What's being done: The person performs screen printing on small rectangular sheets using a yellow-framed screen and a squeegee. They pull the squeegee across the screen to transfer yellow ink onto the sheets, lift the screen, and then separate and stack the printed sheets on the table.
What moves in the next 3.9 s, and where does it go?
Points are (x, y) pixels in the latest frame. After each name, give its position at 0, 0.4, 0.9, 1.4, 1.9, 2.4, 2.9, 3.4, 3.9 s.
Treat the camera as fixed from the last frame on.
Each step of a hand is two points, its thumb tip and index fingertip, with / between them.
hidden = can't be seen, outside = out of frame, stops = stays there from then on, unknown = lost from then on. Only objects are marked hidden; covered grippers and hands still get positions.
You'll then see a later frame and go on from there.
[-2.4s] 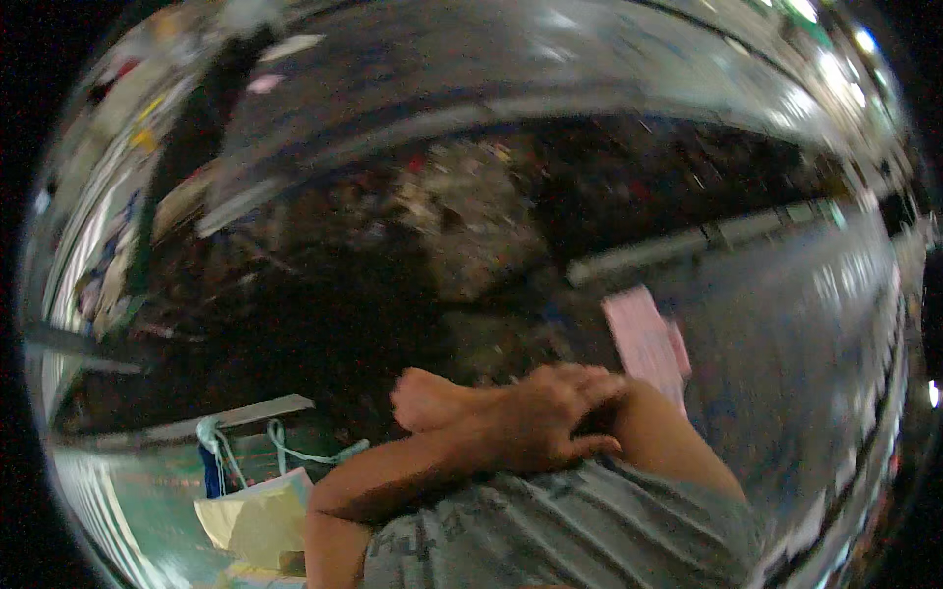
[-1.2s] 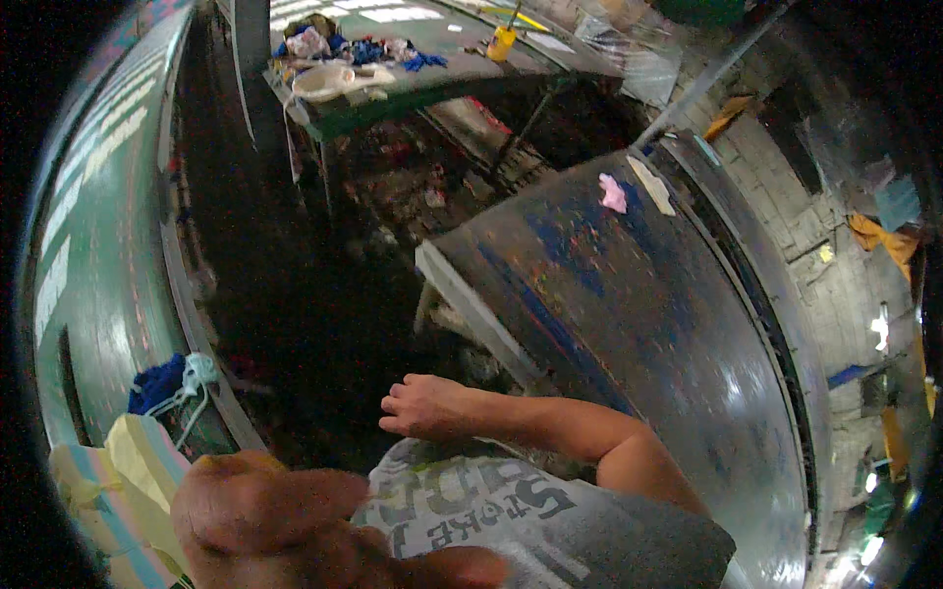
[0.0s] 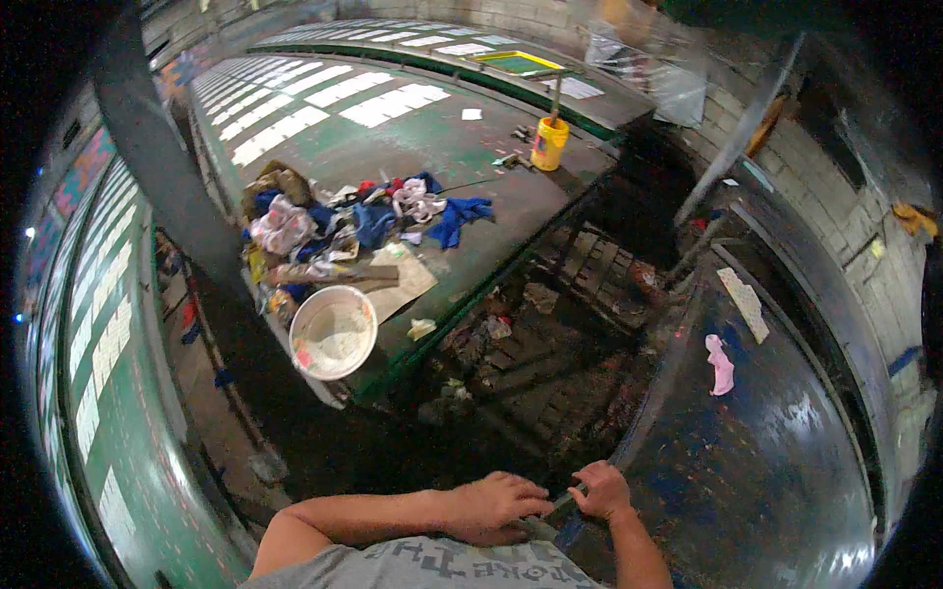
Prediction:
left hand: (516, 536)/(552, 509) (548, 426)/(578, 400) (646, 294)/(660, 283) (645, 191)/(649, 183) (619, 149)/(618, 138) (605, 160)/(596, 155) (572, 117)/(567, 110) (513, 83)/(512, 79) (526, 70)/(532, 66)
right hand: (571, 491)/(576, 476) (589, 473)/(589, 460) (674, 309)/(676, 296) (668, 227)/(665, 220) (649, 170)/(645, 165) (637, 133)/(634, 127) (607, 115)/(606, 108) stops

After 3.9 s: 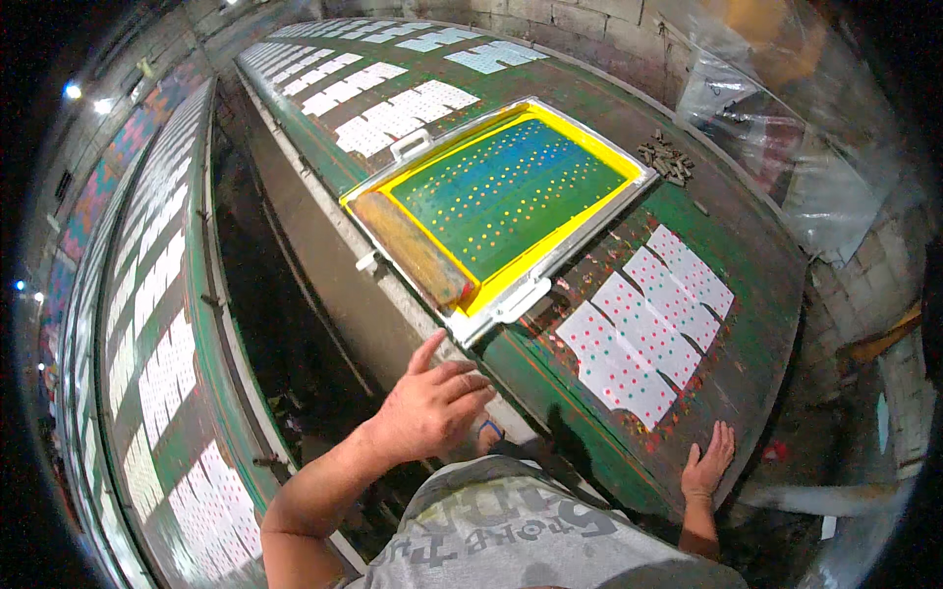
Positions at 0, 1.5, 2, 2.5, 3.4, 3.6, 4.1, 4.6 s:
yellow-framed printing screen: (498, 206) (497, 192) (490, 193) (487, 196) (497, 200) (500, 202) (507, 207) (522, 226)
left hand: (466, 411)/(490, 394) (417, 157)/(416, 157) (417, 154)/(418, 154) (430, 162)/(433, 161) (438, 162)/(438, 164) (440, 168)/(442, 168) (440, 171)/(443, 171) (443, 175)/(443, 173)
right hand: (696, 446)/(720, 423) (545, 315)/(555, 312) (533, 306)/(557, 304) (528, 303)/(549, 299) (539, 322)/(557, 320) (543, 330)/(561, 327) (557, 346)/(570, 341) (410, 294)/(422, 273)

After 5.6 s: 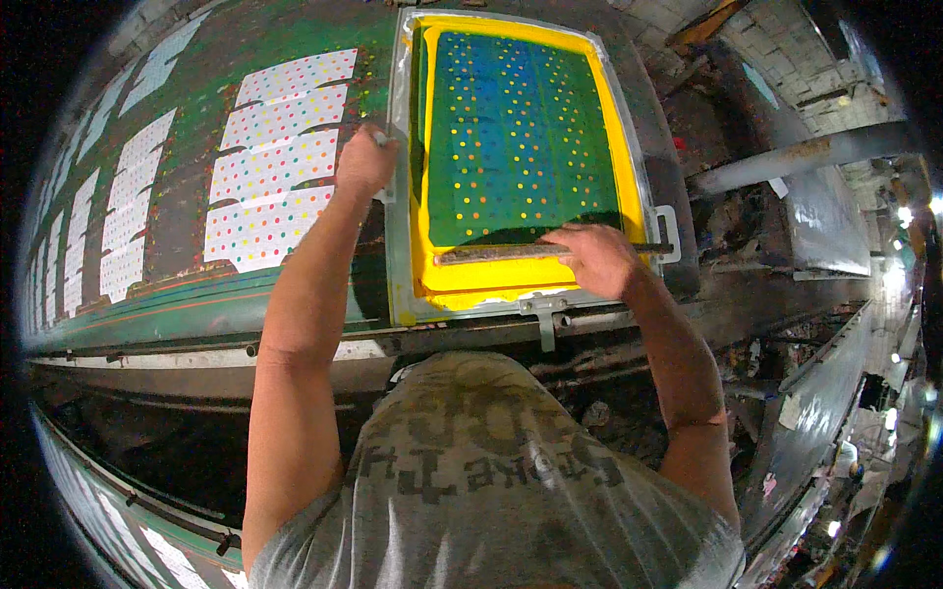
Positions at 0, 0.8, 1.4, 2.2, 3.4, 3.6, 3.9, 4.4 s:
yellow-framed printing screen: (523, 155) (522, 155) (510, 142) (510, 151) (529, 164) (523, 162) (537, 161) (532, 132)
wooden squeegee: (548, 252) (541, 199) (519, 50) (522, 71) (546, 289) (547, 290) (545, 291) (557, 274)
left hand: (396, 143)/(376, 133) (386, 150)/(374, 141) (375, 166)/(368, 159) (376, 160)/(368, 152) (374, 173)/(359, 179) (366, 175)/(356, 181) (359, 179)/(349, 182) (330, 166)/(325, 172)
right hand: (566, 258)/(546, 238) (554, 209)/(528, 185) (521, 55)/(503, 40) (527, 73)/(511, 63) (575, 315)/(548, 284) (643, 244)/(656, 212) (655, 239)/(662, 220) (668, 212)/(669, 195)

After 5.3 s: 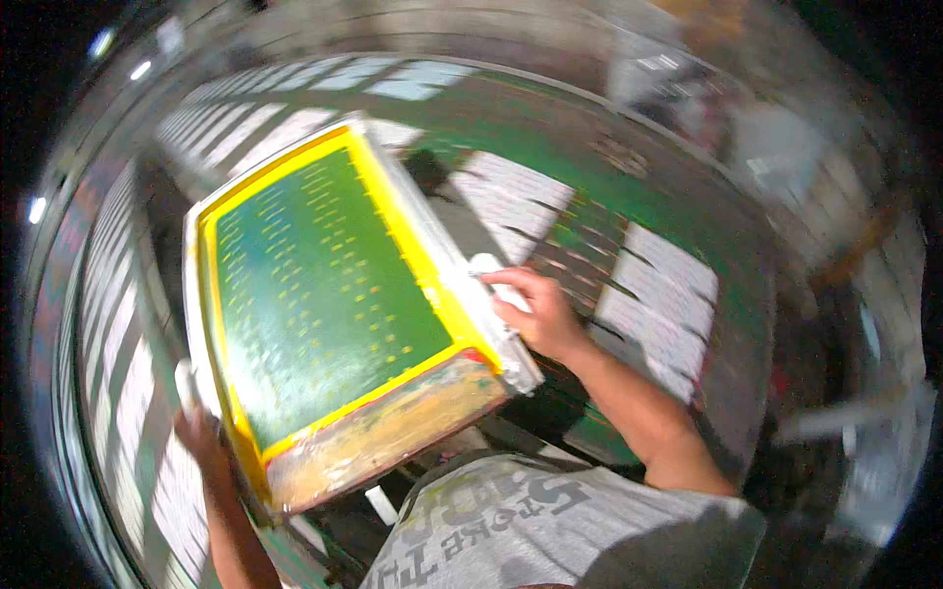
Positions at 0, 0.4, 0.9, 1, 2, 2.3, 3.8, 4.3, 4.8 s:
yellow-framed printing screen: (336, 306) (336, 302) (273, 407) (273, 443) outside outside outside outside outside
wooden squeegee: (386, 434) (434, 363) (381, 387) (375, 403) (456, 537) (456, 535) (447, 554) (444, 549) outside
left hand: (199, 389)/(200, 388) (252, 404)/(247, 405) (280, 532)/(281, 538) (306, 568)/(308, 573) outside outside outside outside outside
right hand: (499, 309)/(492, 284) (501, 190)/(487, 181) (338, 224)/(324, 224) (305, 248)/(292, 251) (304, 501)/(300, 508) (304, 493)/(299, 499) (436, 512)/(428, 552) (435, 539)/(442, 560) (389, 588)/outside

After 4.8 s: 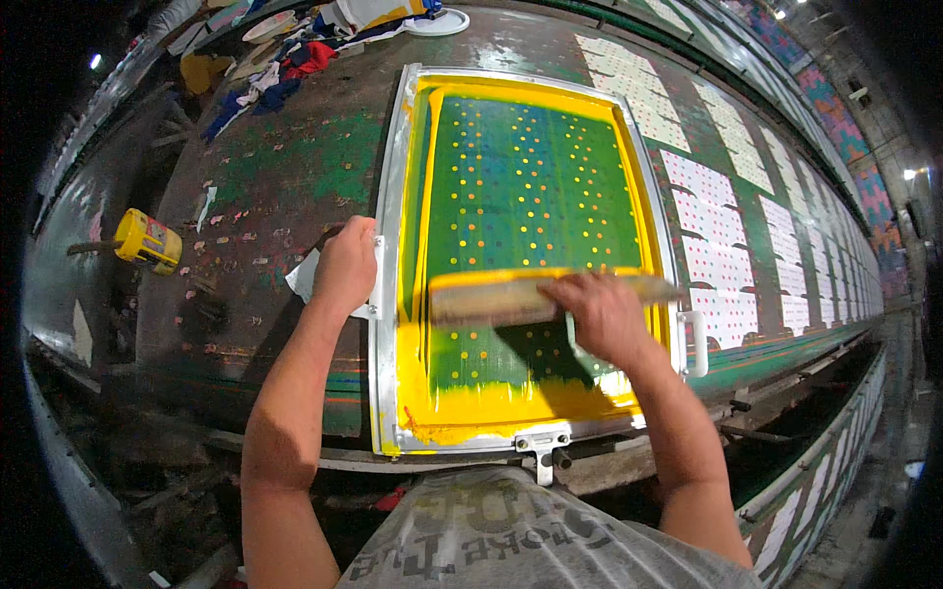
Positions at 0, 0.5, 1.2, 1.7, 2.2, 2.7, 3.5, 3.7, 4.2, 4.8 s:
yellow-framed printing screen: (533, 247) (515, 238) (517, 247) (530, 258) (532, 253) (502, 241) (558, 258) (578, 255) (701, 256) (729, 272)
wooden squeegee: (557, 296) (539, 103) (543, 151) (560, 342) (554, 423) (566, 417) (572, 419) (596, 414) (719, 384) (743, 381)
left hand: (370, 228)/(371, 222) (358, 238)/(360, 232) (354, 234)/(355, 231) (365, 216)/(365, 213) (359, 208)/(353, 203) (329, 256)/(321, 259) (326, 275)/(322, 276) (326, 264)/(325, 267) (521, 248)/(510, 249) (599, 273)/(590, 273)
right hand: (579, 306)/(547, 284) (544, 106)/(527, 95) (554, 150)/(537, 142) (572, 344)/(549, 329) (561, 445)/(542, 414) (683, 380)/(697, 349) (700, 346)/(698, 322) (716, 335)/(713, 313) (767, 321)/(763, 312) (782, 331)/(779, 318)

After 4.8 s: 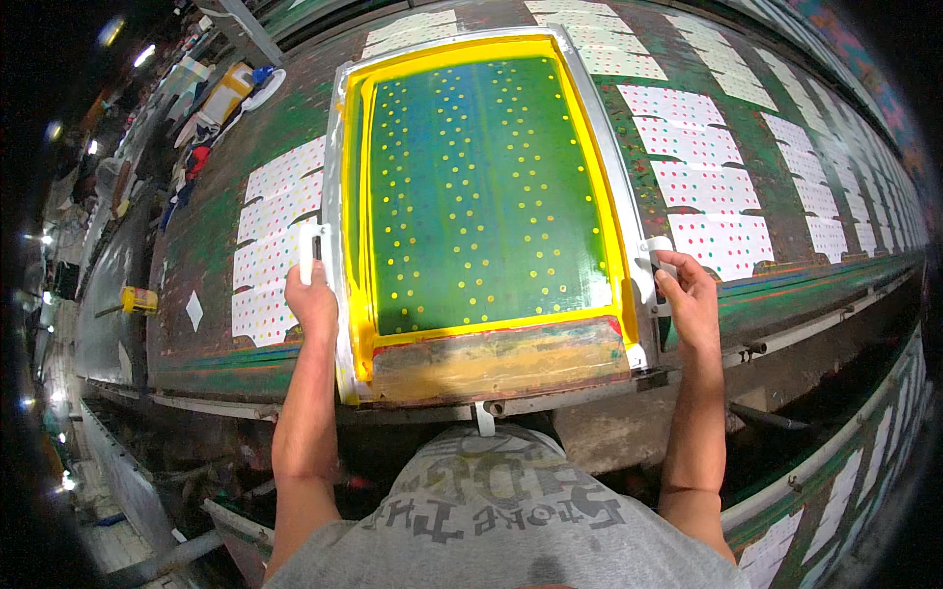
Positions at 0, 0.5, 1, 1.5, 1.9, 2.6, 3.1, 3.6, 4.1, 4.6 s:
yellow-framed printing screen: (482, 209) (489, 217) (467, 216) (464, 221) (464, 211) (459, 210) (471, 211) (471, 219) (489, 215) (476, 216)
wooden squeegee: (500, 362) (495, 362) (502, 337) (488, 320) (469, 163) (459, 62) (473, 113) (500, 276) (502, 370) (516, 365)
left hand: (316, 262)/(316, 262) (330, 261)/(324, 258) (339, 265)/(321, 242) (340, 267)/(322, 245) (330, 273)/(314, 255) (329, 285)/(312, 268) (328, 277)/(314, 260) (336, 260)/(321, 245) (331, 256)/(316, 241) (315, 262)/(303, 258)
right hand: (656, 275)/(655, 255) (540, 395)/(518, 364) (520, 354)/(497, 329) (506, 329)/(480, 302) (493, 169)/(465, 154) (458, 73)/(460, 62) (473, 119)/(474, 112) (514, 278)/(494, 265) (512, 382)/(490, 355) (645, 310)/(650, 270)

